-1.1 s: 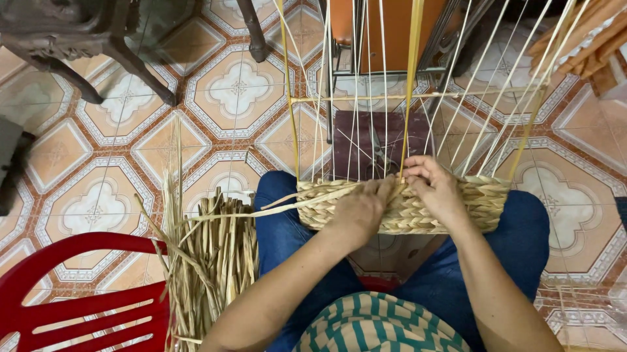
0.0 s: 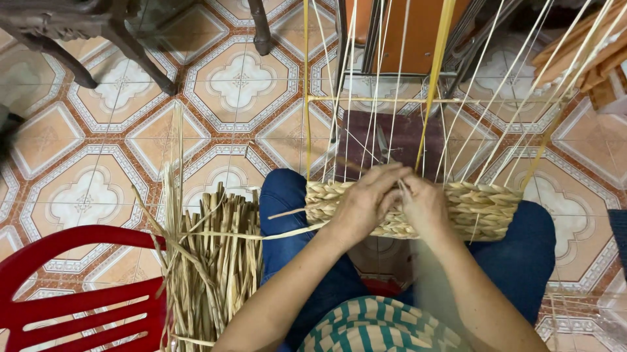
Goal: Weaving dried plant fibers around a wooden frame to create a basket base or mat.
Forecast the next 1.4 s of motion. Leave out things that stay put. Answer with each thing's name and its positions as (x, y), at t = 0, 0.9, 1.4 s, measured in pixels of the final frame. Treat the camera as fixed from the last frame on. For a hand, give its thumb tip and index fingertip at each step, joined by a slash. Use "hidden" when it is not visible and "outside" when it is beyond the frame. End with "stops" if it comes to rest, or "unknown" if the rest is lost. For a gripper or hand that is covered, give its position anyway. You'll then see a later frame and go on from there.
long dried fiber strand: (257, 237) (233, 165) (444, 74)
dried fiber strand: (429, 269) (252, 203) (279, 234)
left hand: (401, 194)/(402, 182) (381, 192)/(370, 180) (386, 171)/(390, 178)
right hand: (402, 185)/(398, 185) (382, 188)/(382, 183) (394, 182)/(390, 179)

